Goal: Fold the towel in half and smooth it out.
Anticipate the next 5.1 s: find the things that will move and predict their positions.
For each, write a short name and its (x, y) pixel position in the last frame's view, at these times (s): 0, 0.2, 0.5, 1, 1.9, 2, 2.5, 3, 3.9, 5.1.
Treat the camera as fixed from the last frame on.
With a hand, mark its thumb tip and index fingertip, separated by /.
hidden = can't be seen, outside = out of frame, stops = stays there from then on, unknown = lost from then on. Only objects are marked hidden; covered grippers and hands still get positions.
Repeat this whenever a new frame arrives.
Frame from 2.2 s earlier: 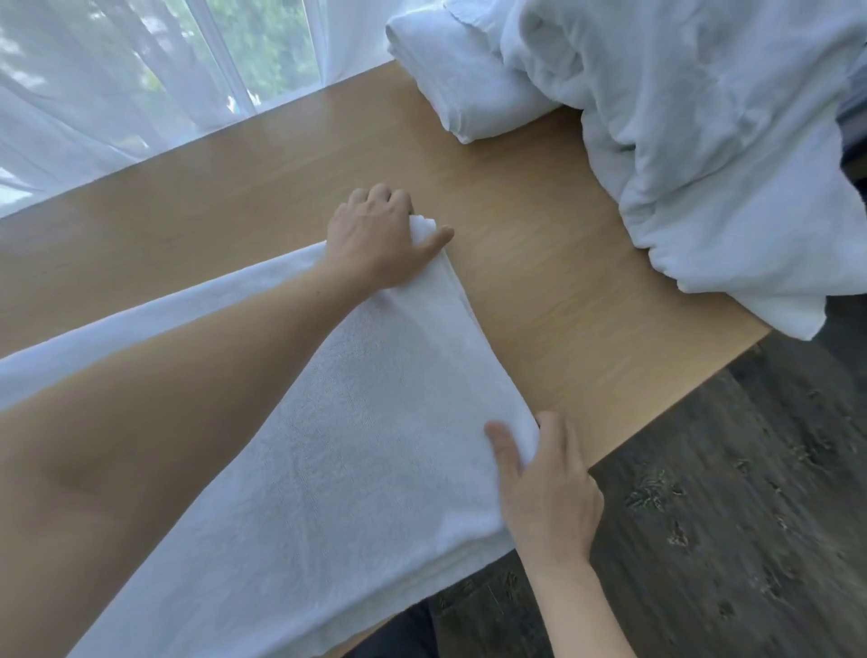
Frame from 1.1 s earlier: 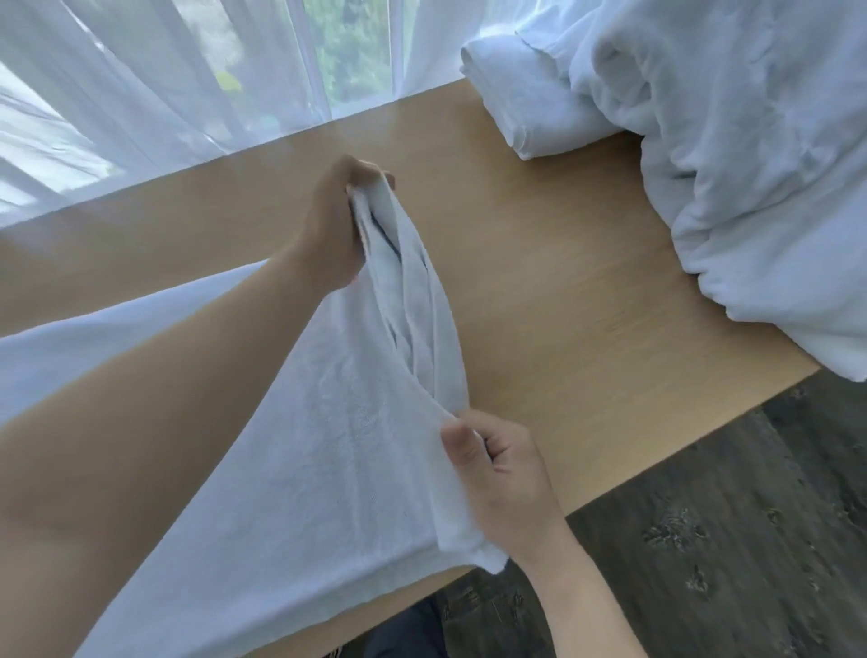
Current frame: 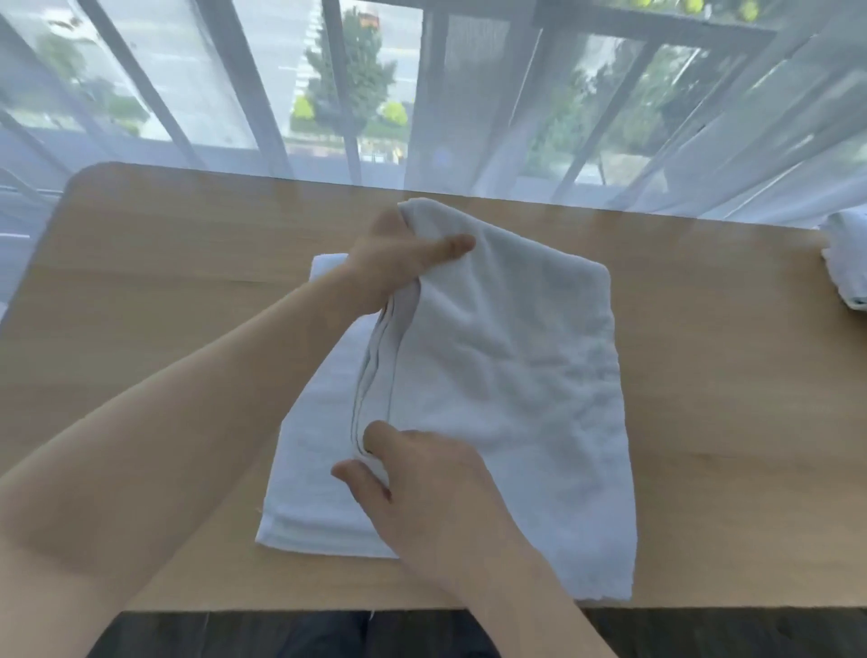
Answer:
white embossed towel: (481, 400) (416, 390) (426, 406) (413, 404) (408, 411) (402, 408) (407, 397) (416, 396) stops
left hand: (472, 234)/(455, 236) (381, 217)/(374, 211) (325, 274)/(316, 261) (320, 348)/(304, 353) (284, 397)/(276, 408) (292, 367)/(286, 381) (313, 318)/(300, 341) (390, 331)/(381, 312) (547, 315)/(580, 299) (414, 456)/(404, 392)
right hand: (334, 457)/(387, 473) (244, 453)/(298, 468) (263, 481)/(274, 469) (257, 518)/(294, 523) (200, 523)/(264, 530) (198, 511)/(263, 524) (358, 426)/(365, 425) (472, 410)/(504, 368) (483, 420)/(506, 368) (492, 417)/(506, 369)

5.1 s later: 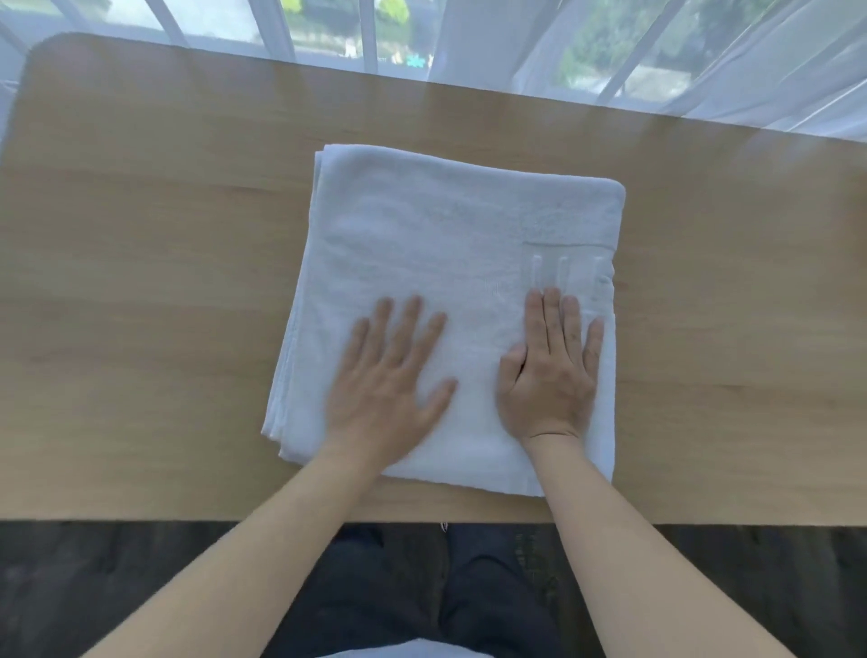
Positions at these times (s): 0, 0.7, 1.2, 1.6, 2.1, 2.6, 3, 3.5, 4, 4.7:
white embossed towel: (450, 315) (451, 313) (449, 329) (458, 298) (446, 293) (478, 279) (480, 280) (480, 283) (473, 289) (478, 282)
left hand: (445, 381)/(434, 315) (430, 374)/(408, 315) (341, 278)/(309, 294) (389, 184)/(356, 190) (462, 366)/(433, 301) (394, 424)/(444, 341) (475, 416)/(482, 319) (470, 245)/(481, 200) (486, 220)/(499, 175) (435, 371)/(456, 307)
right hand: (527, 344)/(544, 293) (528, 340)/(545, 295) (498, 313)/(491, 269) (479, 318)/(517, 267) (500, 288)/(506, 247) (503, 314)/(541, 268) (504, 335)/(521, 283) (517, 274)/(530, 227) (515, 227)/(532, 178) (476, 327)/(490, 281)

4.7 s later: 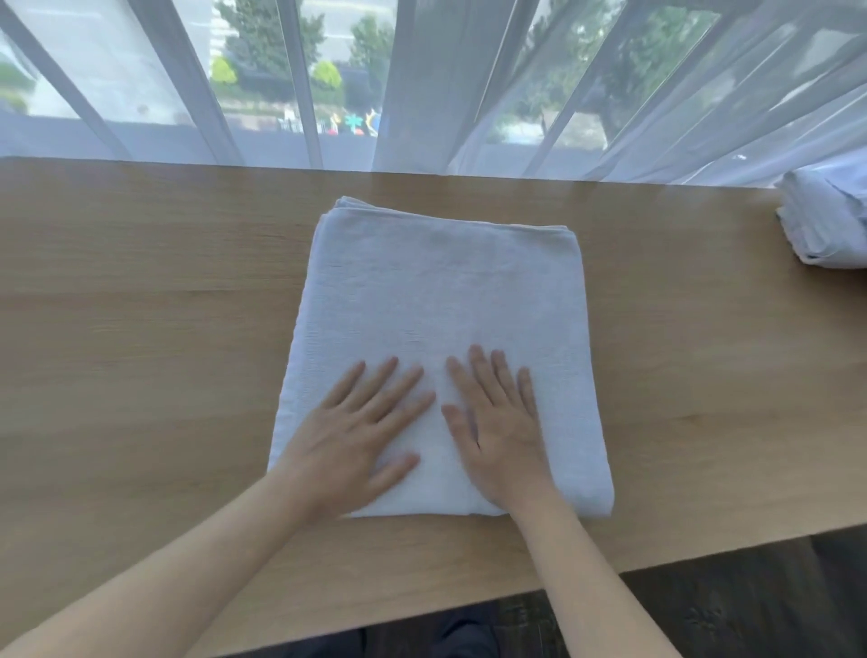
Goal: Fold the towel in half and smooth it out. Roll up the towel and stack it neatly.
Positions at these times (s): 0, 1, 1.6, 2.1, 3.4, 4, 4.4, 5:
white embossed towel: (443, 360) (475, 311) (498, 205) (475, 223) (490, 224) (499, 228) (400, 246) outside
left hand: (414, 454)/(425, 386) (318, 317)/(322, 306) (360, 211)/(350, 226) (356, 212)/(343, 233) (459, 218)/(455, 194) (343, 198)/(332, 255) (260, 246)/(254, 290) outside
right hand: (448, 404)/(455, 355) (598, 420)/(597, 359) (581, 188)/(563, 219) (581, 203)/(577, 230) (515, 223)/(505, 196) (586, 233)/(572, 244) (516, 233)/(503, 277) (275, 206)/(283, 255)

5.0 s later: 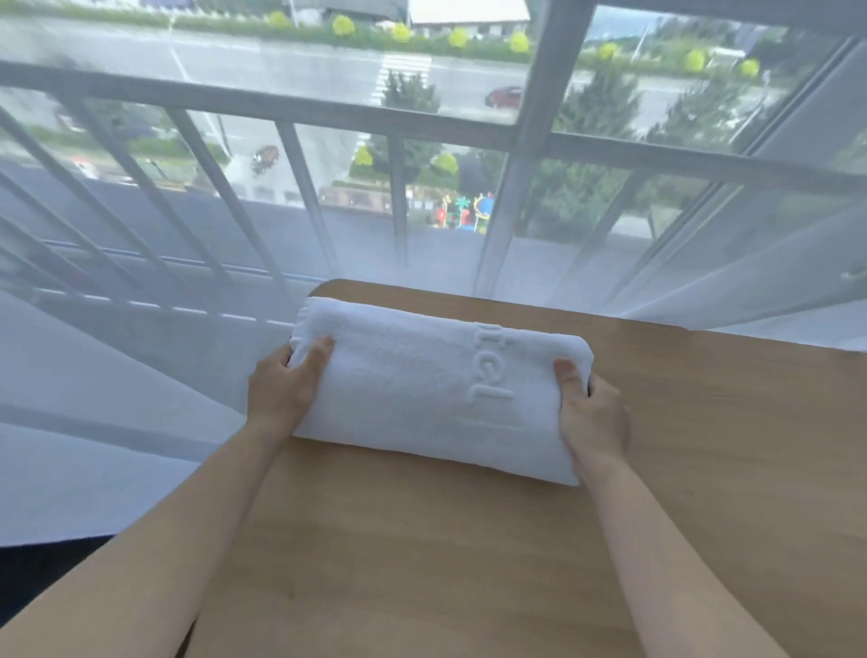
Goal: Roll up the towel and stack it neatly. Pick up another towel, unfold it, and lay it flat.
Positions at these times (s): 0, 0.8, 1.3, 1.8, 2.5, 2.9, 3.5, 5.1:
white embossed towel: (440, 389) (426, 341) (422, 337) (429, 342) (431, 340) (407, 336) (442, 334) (442, 334)
left hand: (327, 339)/(301, 381) (320, 284)/(306, 326) (418, 307)/(427, 279) (343, 284)/(348, 260) (368, 291)/(361, 260) (455, 346)/(440, 300) outside outside
right hand: (565, 359)/(562, 401) (544, 301)/(554, 351) (432, 312)/(440, 279) (538, 321)/(557, 290) (527, 318)/(549, 289) (536, 367)/(559, 329) outside outside

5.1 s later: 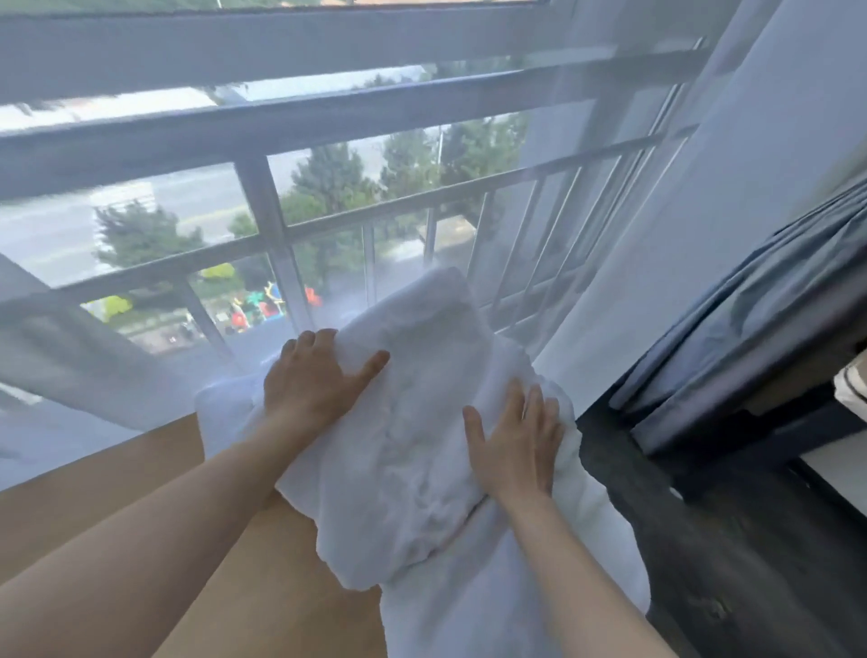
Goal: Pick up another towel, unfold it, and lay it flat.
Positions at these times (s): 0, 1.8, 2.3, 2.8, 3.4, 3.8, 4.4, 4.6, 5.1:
white embossed towel: (406, 427) outside outside outside outside outside outside outside outside
right hand: (473, 408)/(518, 382) outside outside outside outside outside outside outside (156, 638)/(225, 620)

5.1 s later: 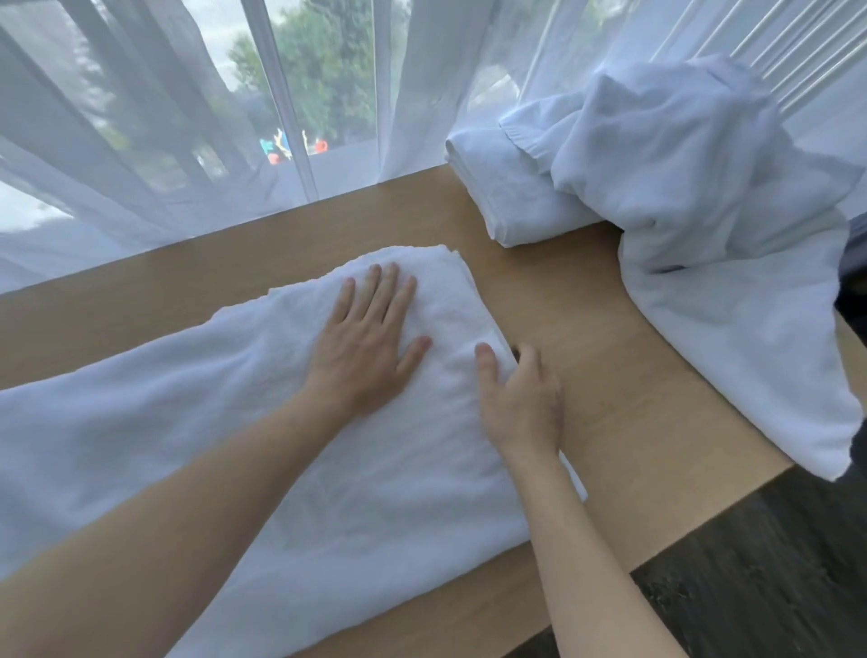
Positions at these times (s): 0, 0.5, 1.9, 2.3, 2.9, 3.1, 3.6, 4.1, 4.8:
white embossed towel: (264, 454) (275, 461) (214, 491) (197, 514) (71, 568) (14, 603) outside outside (1, 609)
left hand: (422, 336)/(402, 278) (434, 354)/(423, 301) (355, 501)/(343, 438) (35, 635)/(36, 568) outside outside outside outside outside
right hand: (482, 346)/(514, 350) (485, 333)/(523, 330) (480, 403)/(502, 351) (96, 599)/(130, 504) outside outside outside outside outside

